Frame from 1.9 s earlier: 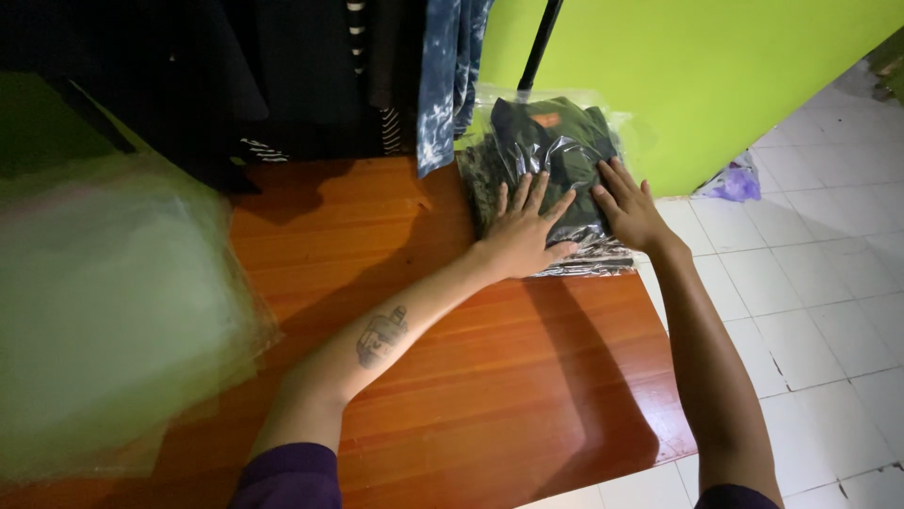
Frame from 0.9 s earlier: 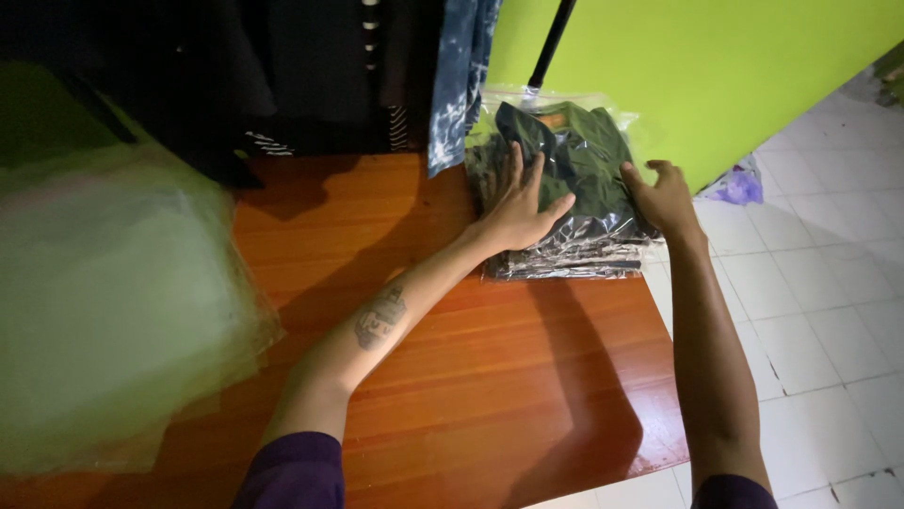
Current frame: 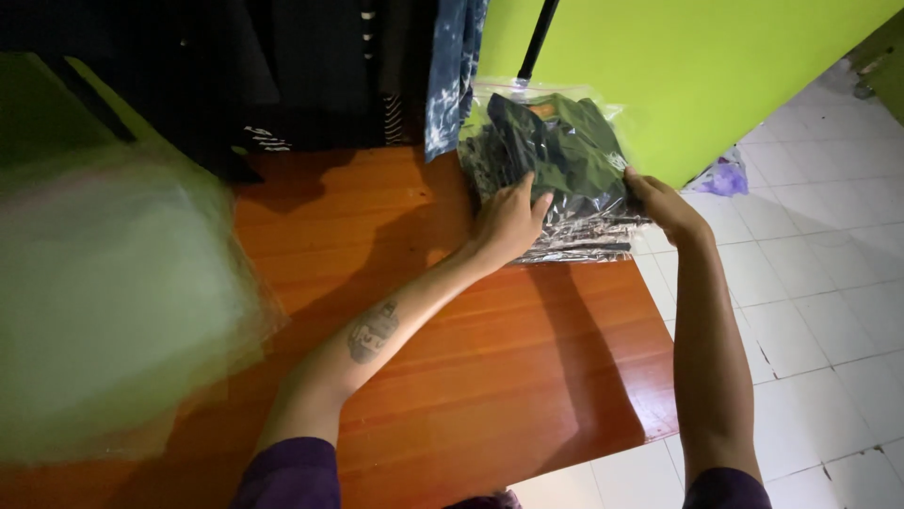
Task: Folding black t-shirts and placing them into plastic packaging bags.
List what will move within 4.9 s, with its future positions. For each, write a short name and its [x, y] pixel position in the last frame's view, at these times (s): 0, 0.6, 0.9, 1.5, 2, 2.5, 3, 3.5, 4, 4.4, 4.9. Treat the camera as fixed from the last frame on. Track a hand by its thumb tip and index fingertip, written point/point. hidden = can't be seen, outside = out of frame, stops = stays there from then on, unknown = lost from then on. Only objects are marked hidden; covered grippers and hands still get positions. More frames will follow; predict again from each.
dark t-shirt in clear plastic bag: [559, 156] [553, 159] [549, 162] [552, 162] [584, 166] [578, 169] [564, 166] [564, 167] [566, 161] [585, 168] [585, 168]
left hand: [549, 195]/[529, 173] [556, 203]/[545, 157] [550, 219]/[540, 170] [533, 229]/[526, 200] [526, 154]/[519, 176] [503, 149]/[497, 165] [573, 242]/[575, 187] [558, 238]/[569, 188] [537, 209]/[527, 160] [447, 194]/[441, 175] [334, 175]/[338, 156]
right hand: [629, 170]/[624, 184] [609, 168]/[628, 140] [585, 184]/[588, 161] [590, 182]/[597, 159] [524, 256]/[535, 181] [533, 250]/[542, 185] [651, 182]/[659, 176] [639, 172]/[638, 179] [647, 142]/[654, 137] [500, 133]/[507, 132] [388, 185]/[390, 184]

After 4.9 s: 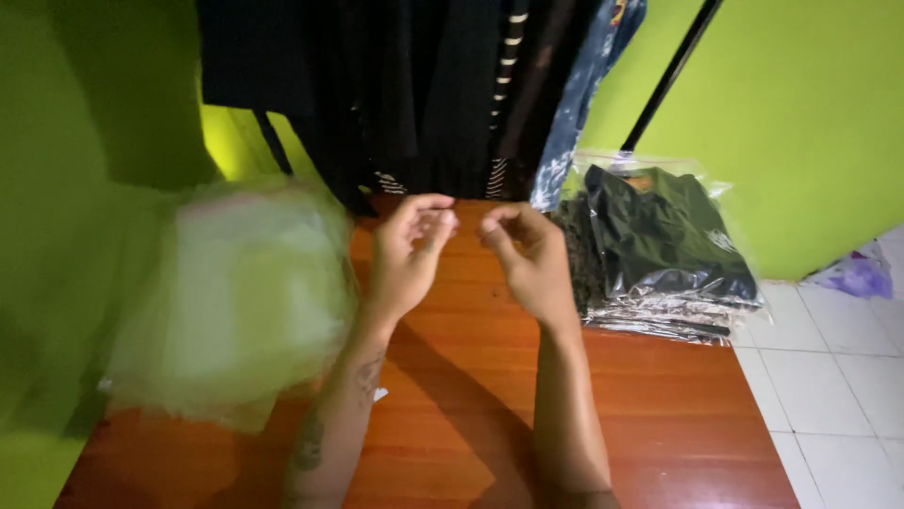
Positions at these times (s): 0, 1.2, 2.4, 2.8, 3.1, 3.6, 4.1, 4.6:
black t-shirt on hanger: [261, 64] [261, 64] [261, 64] [261, 64] [261, 64] outside hidden hidden
left hand: [449, 216]/[451, 202] [385, 190]/[387, 172] [395, 166]/[399, 156] outside outside outside outside outside
right hand: [488, 227]/[488, 228] [459, 257]/[468, 243] [471, 267]/[469, 241] [452, 200]/[446, 183] outside outside outside outside

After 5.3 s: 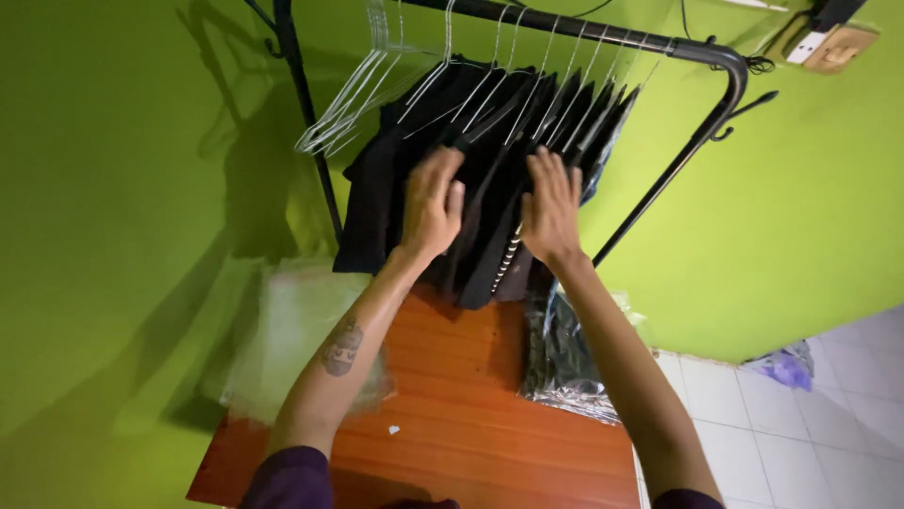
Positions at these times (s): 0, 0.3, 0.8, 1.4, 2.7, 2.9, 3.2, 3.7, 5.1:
black t-shirt: hidden [446, 215] [426, 203] [429, 203] [476, 327] [468, 308] [472, 304] [462, 320] [422, 432]
wire hanger: [477, 99] [477, 99] [474, 98] [459, 75] [426, 165] [471, 186] [498, 211] [452, 224] [427, 172]
left hand: [458, 185]/[454, 155] [435, 182]/[442, 158] [407, 154]/[404, 142] [431, 113]/[439, 107] [315, 192]/[332, 192] [358, 198]/[374, 206] [394, 222]/[407, 227] [452, 165]/[456, 177] [414, 149]/[436, 132]
right hand: [528, 195]/[531, 168] [482, 197]/[460, 152] [491, 203]/[469, 167] [498, 204]/[470, 166] [616, 241]/[606, 245] [615, 270]/[606, 242] [574, 246]/[571, 242] [552, 252]/[546, 246] [485, 350]/[473, 352]

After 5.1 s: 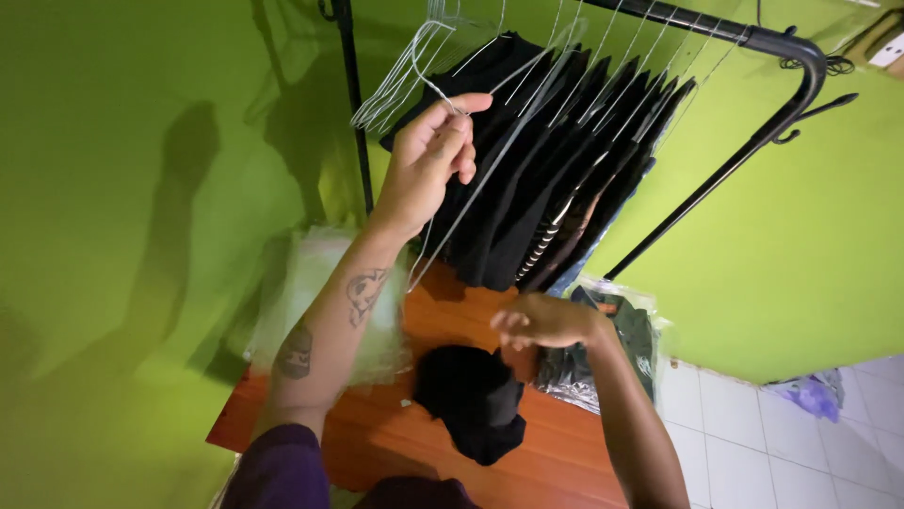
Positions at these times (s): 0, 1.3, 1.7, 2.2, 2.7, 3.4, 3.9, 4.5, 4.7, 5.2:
wire hanger: [477, 141] [389, 100] [417, 92] [423, 63] [438, 77] [438, 48] [434, 43] [434, 4] [443, 24] [443, 24]
black t-shirt on hanger: [452, 120] [459, 161] [482, 169] [486, 132] stops
left hand: [465, 120]/[489, 106] [394, 66]/[412, 42] [426, 47]/[444, 30] [442, 14]/[462, 6] [462, 28]/[474, 23] [452, 12]/[455, 22] [441, 5]/[443, 16] outside [473, 30]/[469, 27] [464, 123]/[472, 109]
right hand: [510, 337]/[497, 337] [452, 134]/[450, 114] [492, 146]/[473, 120] [393, 156]/[395, 140] [404, 145]/[408, 154] [414, 125]/[411, 129] [387, 130]/[404, 115] [432, 137]/[429, 134] [490, 114]/[484, 111] [673, 157]/[662, 153]

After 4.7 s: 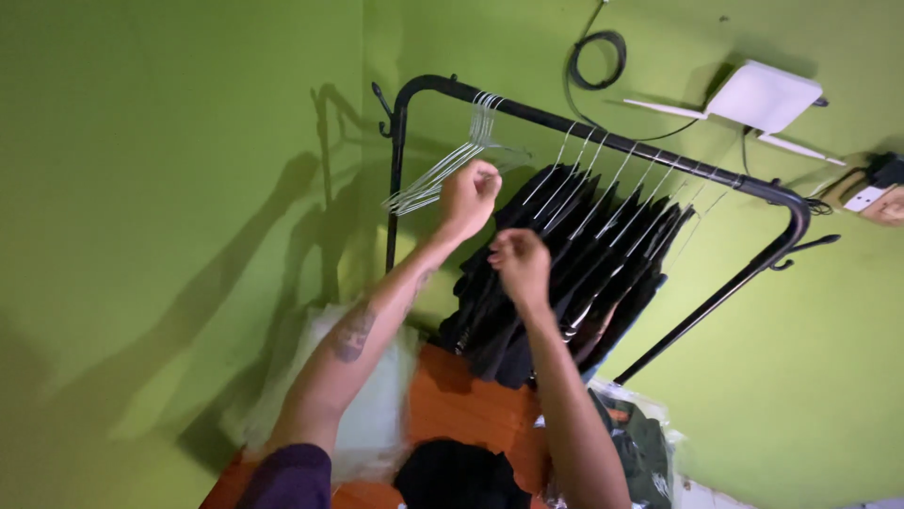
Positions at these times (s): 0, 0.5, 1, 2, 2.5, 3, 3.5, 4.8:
black t-shirt: [458, 476] [458, 476] [458, 476] [458, 476] [462, 467] [447, 452] [455, 474] [460, 467]
left hand: [495, 180]/[492, 178] [492, 245]/[498, 236] [472, 337]/[473, 322] [455, 445]/[463, 433] [487, 469]/[485, 465] [488, 408]/[493, 401] [453, 462]/[453, 454] [430, 389]/[443, 381]
right hand: [504, 241]/[499, 238] [651, 286]/[643, 282] [673, 426]/[664, 419] [489, 503]/[482, 465] [526, 477]/[514, 456] [471, 490]/[497, 411] [545, 453]/[548, 433] [538, 482]/[556, 430]

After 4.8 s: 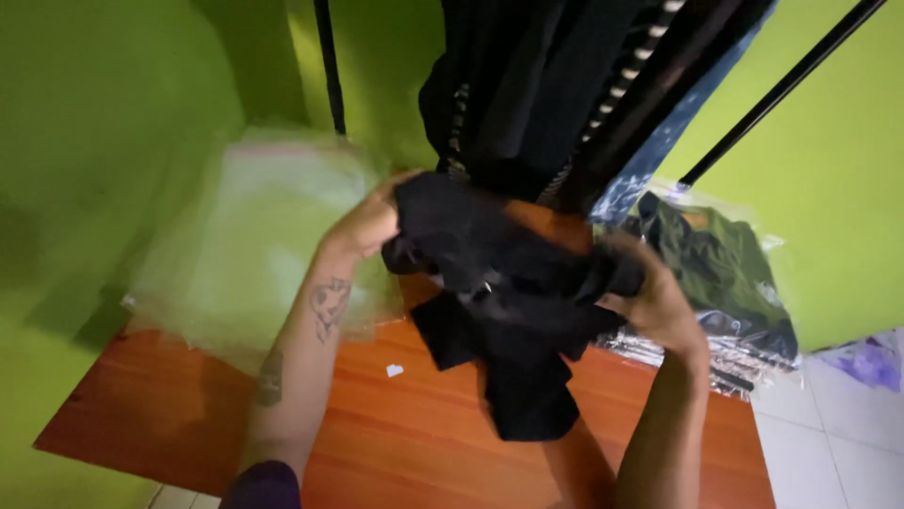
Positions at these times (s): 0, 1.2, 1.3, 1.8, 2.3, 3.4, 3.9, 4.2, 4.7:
black t-shirt: [508, 297] [501, 339] [510, 383] [503, 330] [494, 343] [493, 324] [488, 327] [484, 327] [489, 352]
left hand: [432, 194]/[450, 183] [447, 323]/[444, 296] [455, 338]/[439, 323] [446, 203]/[429, 189] [427, 203]/[421, 188] [448, 232]/[442, 201] [486, 221]/[478, 209] [496, 208]/[488, 222] [458, 171]/[471, 188]
right hand: [594, 295]/[622, 227] [525, 310]/[528, 302] [531, 334]/[530, 328] [570, 224]/[579, 194] [551, 220]/[559, 201] [513, 193]/[526, 176] [528, 204]/[534, 193] [516, 214]/[498, 205] [470, 246]/[457, 191]

